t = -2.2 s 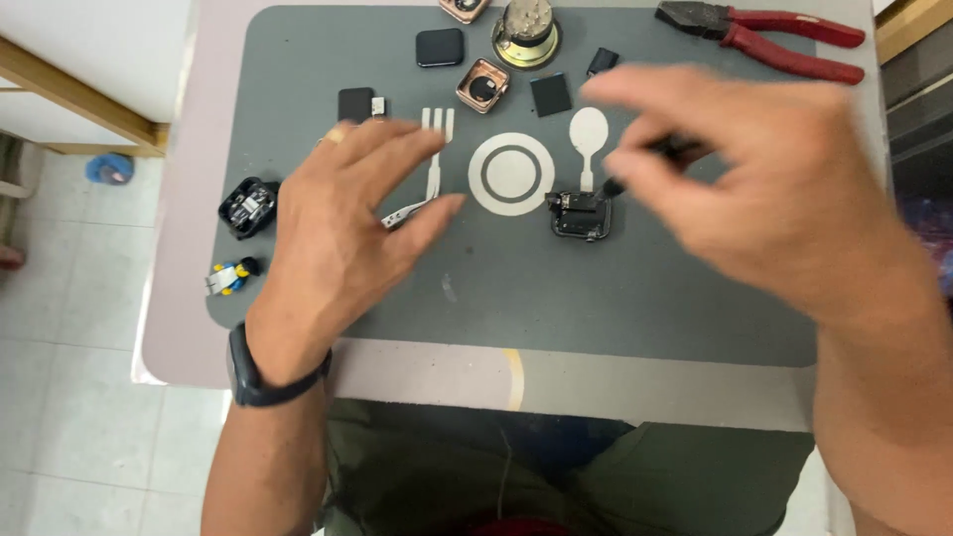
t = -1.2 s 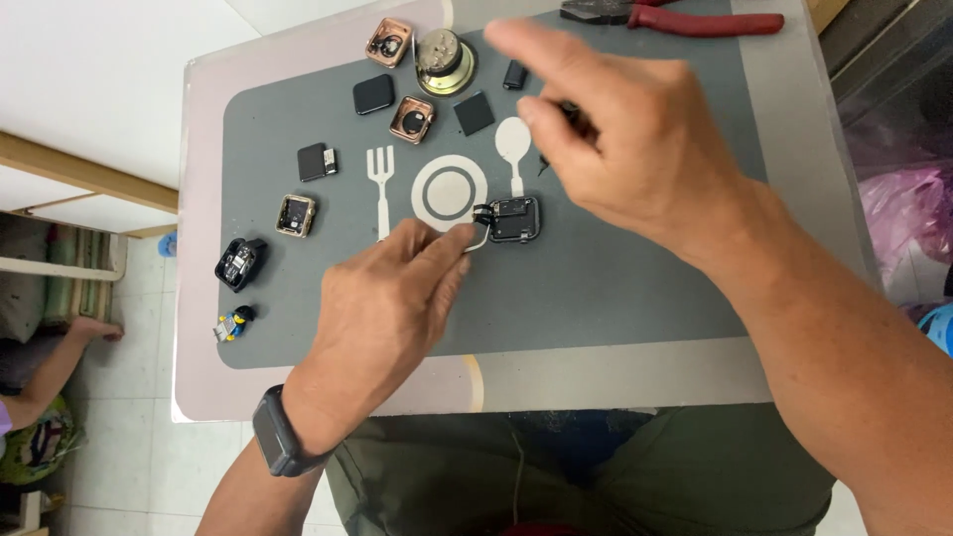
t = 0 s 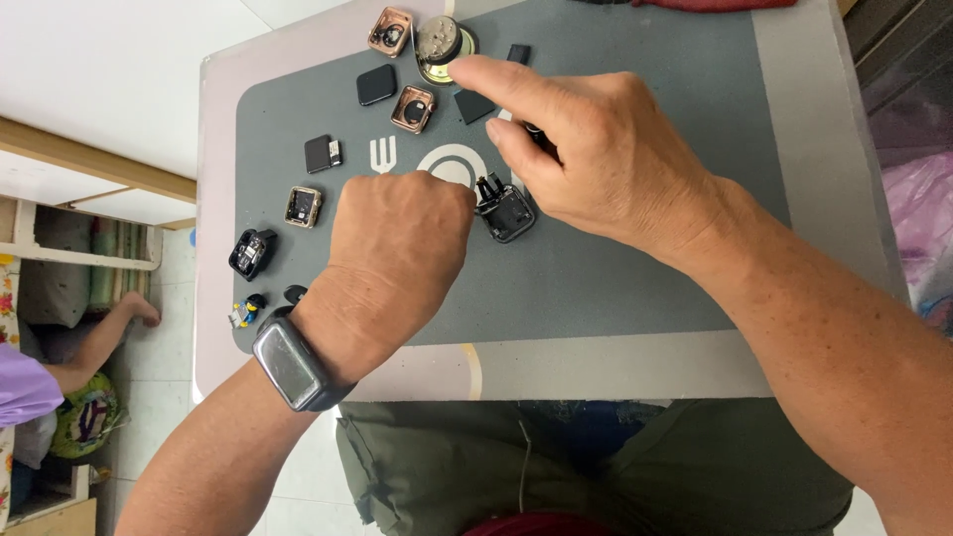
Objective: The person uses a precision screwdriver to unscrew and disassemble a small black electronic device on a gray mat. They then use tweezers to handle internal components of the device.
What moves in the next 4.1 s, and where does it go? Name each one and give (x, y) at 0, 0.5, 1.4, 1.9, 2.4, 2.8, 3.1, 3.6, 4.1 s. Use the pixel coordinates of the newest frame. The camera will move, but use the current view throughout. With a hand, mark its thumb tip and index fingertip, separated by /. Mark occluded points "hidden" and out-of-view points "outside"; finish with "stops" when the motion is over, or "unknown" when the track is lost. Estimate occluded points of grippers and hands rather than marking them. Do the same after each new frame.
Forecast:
black precision screwdriver: (536, 136) (541, 125) (531, 153) (529, 157) (527, 148) (528, 159) (529, 159) (530, 164) hidden
left hand: (415, 225)/(436, 244) (443, 210)/(432, 241) (429, 220)/(440, 239) (428, 225)/(445, 243) stops
right hand: (508, 115)/(459, 73) (517, 101)/(464, 55) (496, 124)/(449, 83) (493, 131)/(449, 89) (491, 128)/(450, 86) (490, 133)/(445, 92) (489, 131)/(444, 92) (487, 133)/(440, 95) (499, 129)/(432, 99)

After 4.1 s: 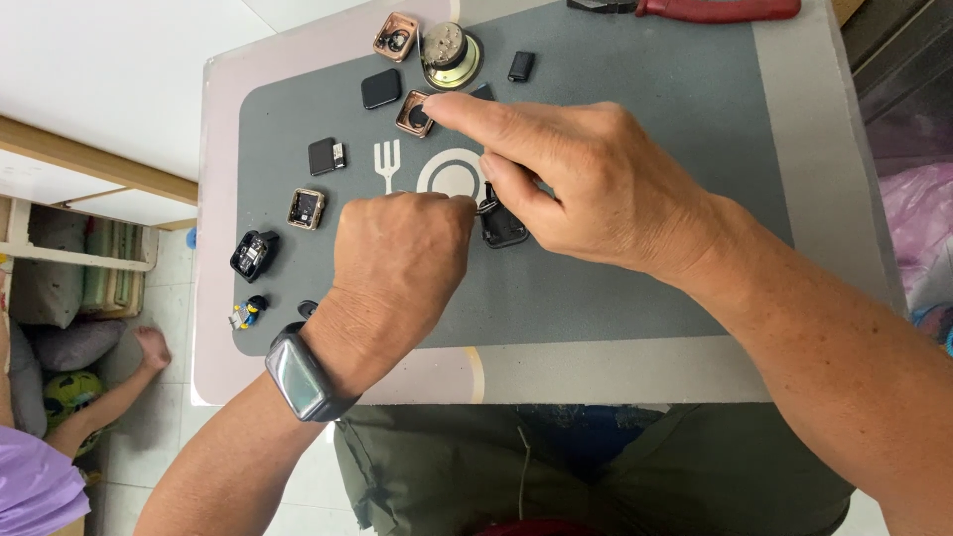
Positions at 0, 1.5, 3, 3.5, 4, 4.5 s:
black precision screwdriver: hidden (587, 71) (503, 181) (452, 173) (436, 160) (437, 154)
silver curved tweezers: hidden (373, 158) (361, 232) stops
left hand: (425, 234)/(438, 250) (374, 156)/(345, 187) (511, 256)/(494, 195) (503, 252)/(494, 200) (503, 251)/(497, 197) (514, 244)/(511, 195)
right hand: (502, 137)/(437, 106) (569, 60)/outside (494, 152)/(472, 117) (449, 159)/(396, 158) (427, 157)/(376, 158) (421, 152)/(367, 124)

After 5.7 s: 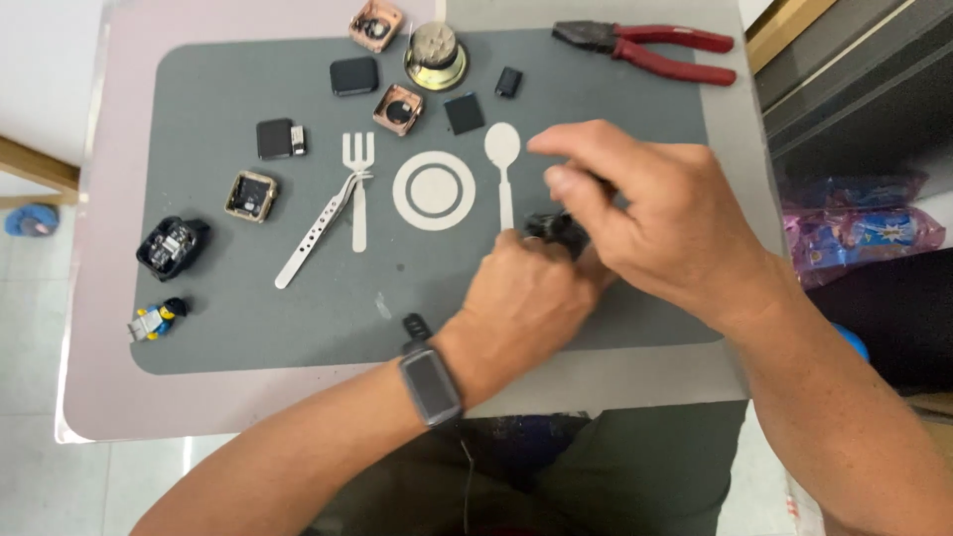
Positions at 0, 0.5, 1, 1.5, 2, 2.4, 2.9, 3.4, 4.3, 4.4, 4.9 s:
black precision screwdriver: (603, 186) (551, 186) (525, 162) (500, 156) (524, 149) (510, 158) (530, 158) (524, 180) (524, 183) (528, 165) (528, 192)
small black opened device with prongs: (554, 234) (505, 241) (490, 223) (483, 216) (485, 212) (484, 212) (486, 211) (486, 214) stops
left hand: (570, 274)/(588, 262) (512, 286)/(463, 207) (496, 253)/(482, 197) (492, 248)/(478, 193) (494, 243)/(479, 189) (495, 243)/(477, 193) (490, 243)/(484, 182) (485, 241)/(492, 183) (489, 245)/(491, 194) stops
right hand: (561, 175)/(540, 148) (518, 158)/(490, 138) (516, 148)/(468, 129) (503, 151)/(423, 104) (513, 123)/(459, 93) (509, 155)/(424, 103) (514, 141)/(476, 126) (509, 162)/(468, 145) (507, 152)/(465, 158) (521, 147)/(469, 125) (495, 162)/(443, 156)

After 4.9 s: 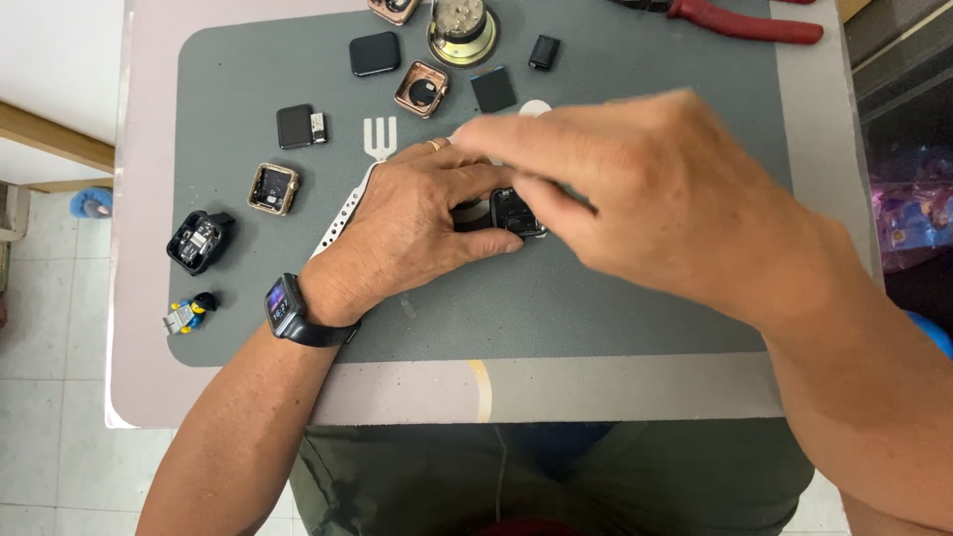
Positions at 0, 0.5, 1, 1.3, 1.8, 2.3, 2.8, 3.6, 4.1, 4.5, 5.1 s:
black precision screwdriver: (566, 189) (547, 172) (561, 156) (557, 160) (554, 184) (551, 162) (560, 161) (543, 177) (553, 158) (538, 181) (544, 173)
left hand: (523, 243)/(525, 183) (526, 245)/(517, 188) (524, 244)/(518, 181) (523, 246)/(520, 186) (523, 247)/(520, 181) (523, 249)/(512, 187) (523, 248)/(517, 187) (521, 246)/(510, 189) (521, 248)/(510, 188) (522, 248)/(510, 191) (521, 248)/(505, 196)
right hand: (527, 154)/(468, 149) (547, 163)/(451, 116) (550, 125)/(492, 111) (537, 139)/(476, 96) (534, 161)/(463, 131) (546, 163)/(455, 97) (544, 141)/(481, 120) (534, 164)/(460, 129) (551, 159)/(463, 92) (540, 167)/(452, 128) (552, 168)/(459, 114)

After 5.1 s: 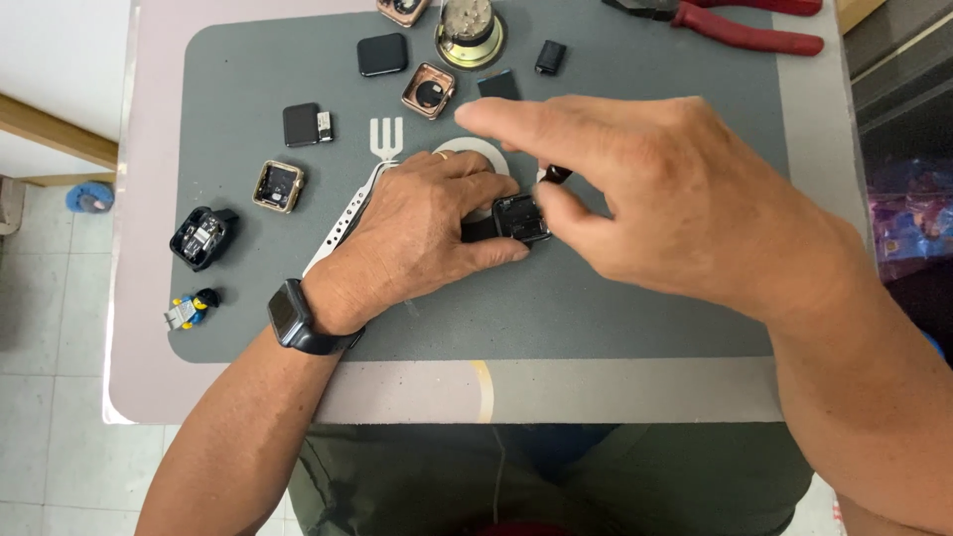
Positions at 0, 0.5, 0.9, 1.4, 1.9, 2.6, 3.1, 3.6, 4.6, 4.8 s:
black precision screwdriver: (555, 174) (565, 163) (562, 165) (571, 155) (581, 143) (586, 145) (575, 159) (582, 155) (572, 156) (566, 162)
right hand: (562, 169)/(474, 114) (564, 154)/(481, 117) (553, 151)/(482, 118) (571, 158)/(490, 91) (547, 152)/(513, 71) (573, 132)/(516, 88) (568, 161)/(521, 130) (556, 130)/(543, 139) (568, 150)/(494, 116) (542, 142)/(494, 127)

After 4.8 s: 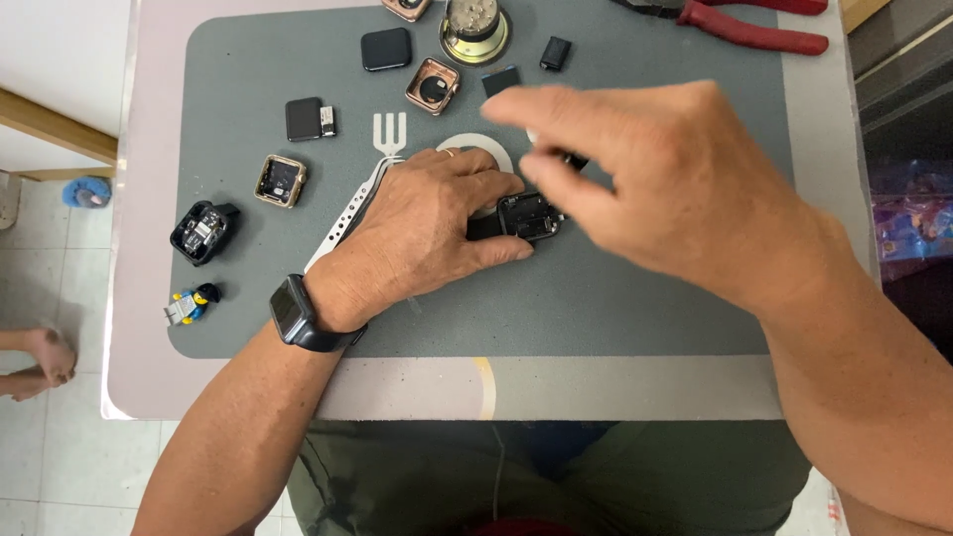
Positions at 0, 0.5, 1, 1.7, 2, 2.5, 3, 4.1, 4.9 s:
right hand: (548, 139)/(500, 123) (569, 156)/(475, 123) (560, 135)/(517, 124) (563, 133)/(512, 116) (550, 140)/(512, 115) (566, 135)/(495, 101) (546, 135)/(512, 119) (561, 155)/(480, 116) (552, 146)/(502, 129)

